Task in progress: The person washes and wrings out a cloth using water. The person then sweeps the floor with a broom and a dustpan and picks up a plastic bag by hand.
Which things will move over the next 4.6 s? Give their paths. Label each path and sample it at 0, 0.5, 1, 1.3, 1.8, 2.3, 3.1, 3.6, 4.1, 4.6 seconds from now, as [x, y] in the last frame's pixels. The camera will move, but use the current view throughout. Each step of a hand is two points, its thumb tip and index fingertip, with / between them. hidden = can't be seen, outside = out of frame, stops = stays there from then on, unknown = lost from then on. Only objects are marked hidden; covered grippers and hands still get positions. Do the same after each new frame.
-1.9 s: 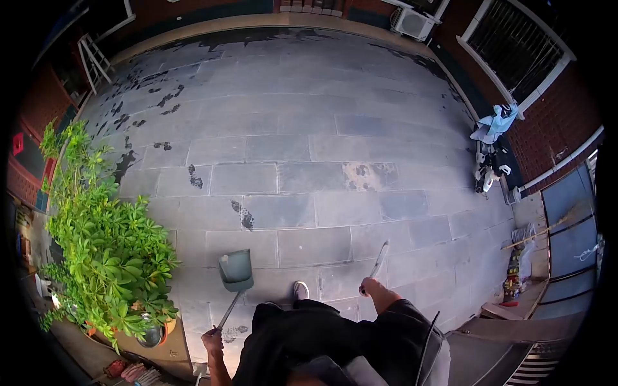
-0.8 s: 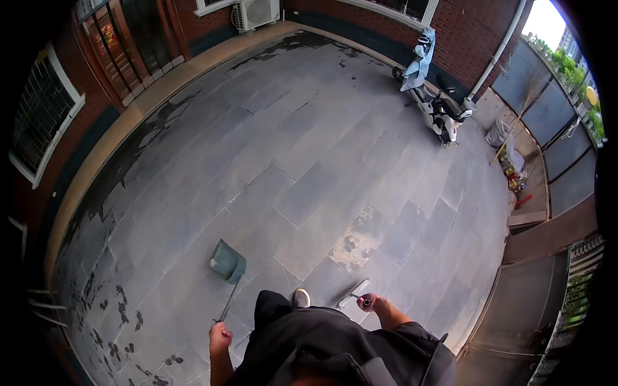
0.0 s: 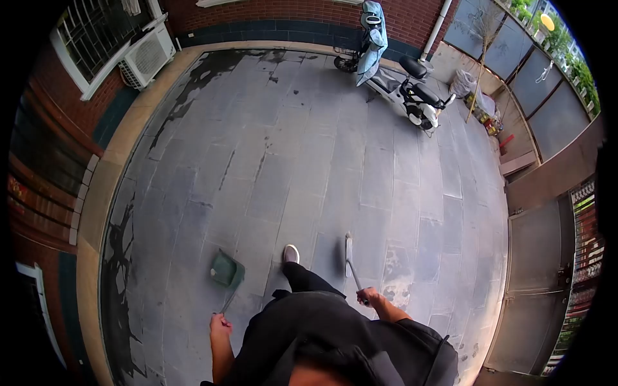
green long-handled dustpan: [227, 270] [212, 147] [237, 70] [247, 45] [264, 30] [296, 16] [329, 18] [337, 21] [330, 18] [308, 15]
gray broom with metal handle: [349, 257] [307, 136] [303, 89] [300, 56] [302, 22] [331, 19] [374, 23] [400, 41] [369, 30] [333, 20]
left hand: [223, 309]/[221, 312] [203, 183]/[200, 184] [219, 87]/[217, 86] [230, 58]/[229, 58] [248, 33]/[247, 32] [276, 13]/[275, 14] [305, 7]/[303, 7] [320, 2]/[318, 3] [310, 4]/[308, 5] [287, 7]/[285, 8]
right hand: [355, 287]/[357, 290] [324, 170]/[324, 173] [306, 114]/[308, 117] [306, 65]/[306, 65] [301, 28]/[304, 32] [324, 22]/[325, 25] [358, 25]/[358, 26] [388, 43]/[387, 44] [355, 28]/[353, 31] [328, 23]/[329, 25]

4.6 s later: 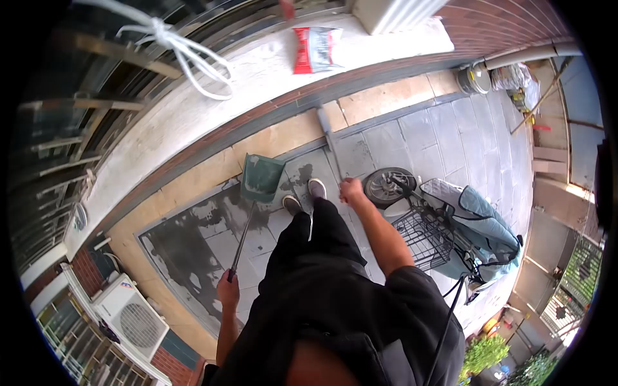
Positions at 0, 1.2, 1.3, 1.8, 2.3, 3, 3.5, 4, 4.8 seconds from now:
green long-handled dustpan: [262, 179] [168, 271] [164, 272] [147, 276] [143, 290] [119, 289] [108, 286] stops
gray broom with metal handle: [325, 129] [194, 206] [204, 202] [142, 230] [146, 239] [118, 245] [104, 260] [116, 246] [108, 252]
left hand: [234, 273]/[230, 268] [191, 325]/[190, 323] [188, 327]/[187, 324] [172, 330]/[173, 328] [167, 335]/[168, 333] [135, 326]/[136, 325] [120, 318]/[122, 317] [119, 314]/[120, 313] [116, 306]/[117, 306]
right hand: [340, 183]/[340, 179] [214, 228]/[213, 230] [214, 220]/[211, 221] [145, 242]/[144, 244] [157, 249]/[156, 249] [118, 252]/[117, 252] [111, 267]/[111, 267] [123, 259]/[124, 258] [119, 273]/[120, 270]

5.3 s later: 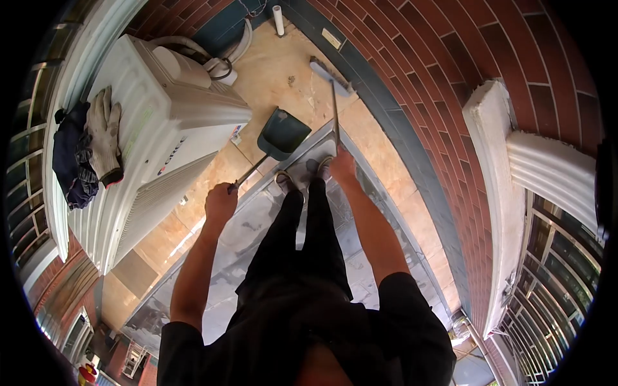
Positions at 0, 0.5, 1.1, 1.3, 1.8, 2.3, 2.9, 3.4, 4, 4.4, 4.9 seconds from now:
green long-handled dustpan: [282, 136] [267, 133] [251, 135] [245, 131] [246, 119] [248, 117] [242, 124] [237, 132] [220, 180] [212, 211] [207, 226]
gray broom with metal handle: [331, 78] [330, 76] [285, 56] [268, 32] [263, 56] [248, 65] [279, 53] [256, 63] [296, 86] [242, 108] [305, 122]
left hand: [235, 186]/[232, 186] [230, 193]/[226, 192] [227, 197]/[224, 199] [225, 205]/[221, 205] [222, 203]/[219, 202] [221, 202]/[218, 200] [221, 203]/[218, 202] [221, 207]/[218, 206] [209, 263]/[207, 259] [214, 285]/[214, 284] [216, 299]/[216, 298]
right hand: [335, 155]/[336, 149] [341, 166]/[342, 153] [324, 137]/[324, 124] [308, 95]/[310, 87] [340, 118]/[331, 100] [333, 107]/[324, 97] [331, 118]/[329, 108] [320, 124]/[313, 110] [306, 149]/[308, 146] [295, 184]/[292, 177] [306, 172]/[307, 173]

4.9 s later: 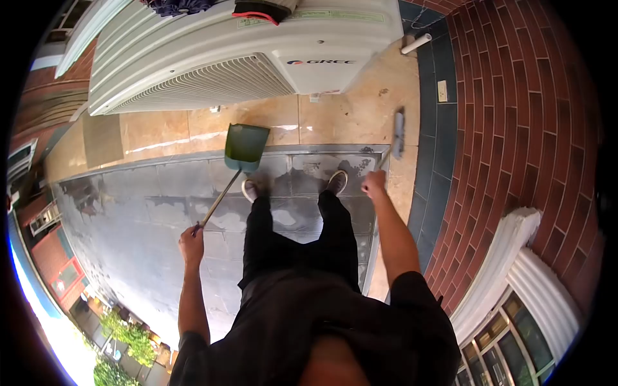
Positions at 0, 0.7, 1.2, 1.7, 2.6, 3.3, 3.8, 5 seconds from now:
green long-handled dustpan: [245, 149] [143, 178] [140, 199] [143, 195] [145, 196] [140, 195] [140, 196] [144, 190]
gray broom with metal handle: [398, 135] [175, 135] [173, 133] [246, 145] [258, 122] [196, 134] [166, 119] [180, 100]
translucent white plastic bag: hidden hidden hidden hidden hidden [188, 90] [189, 102] [158, 136]
left hand: [198, 228]/[197, 226] [137, 258]/[137, 255] [138, 255]/[140, 256] [132, 246]/[135, 248] [128, 253]/[130, 253] stops
right hand: [366, 172]/[367, 173] [165, 183]/[170, 180] [201, 206]/[203, 192] [235, 197]/[237, 193] [253, 150]/[254, 149] [206, 190]/[206, 179] [179, 179]/[181, 169] [204, 176]/[201, 165]

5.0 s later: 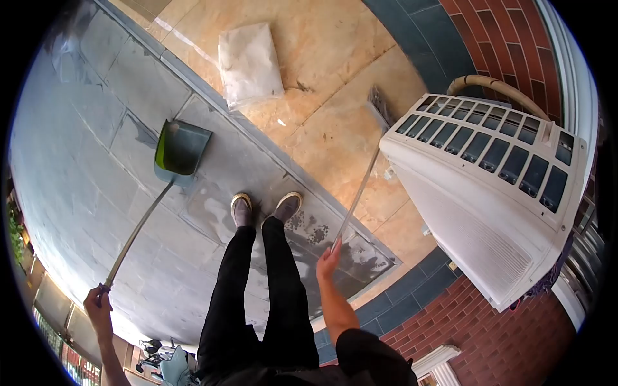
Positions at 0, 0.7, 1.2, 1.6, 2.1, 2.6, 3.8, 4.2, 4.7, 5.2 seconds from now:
green long-handled dustpan: [181, 153] [176, 152] [173, 151] [178, 152] [173, 151] [169, 152] [132, 88] [130, 87] [138, 92] [138, 92]
gray broom with metal handle: [380, 118] [381, 116] [381, 114] [381, 83] [410, 79] [396, 58] outside outside outside [313, 4]

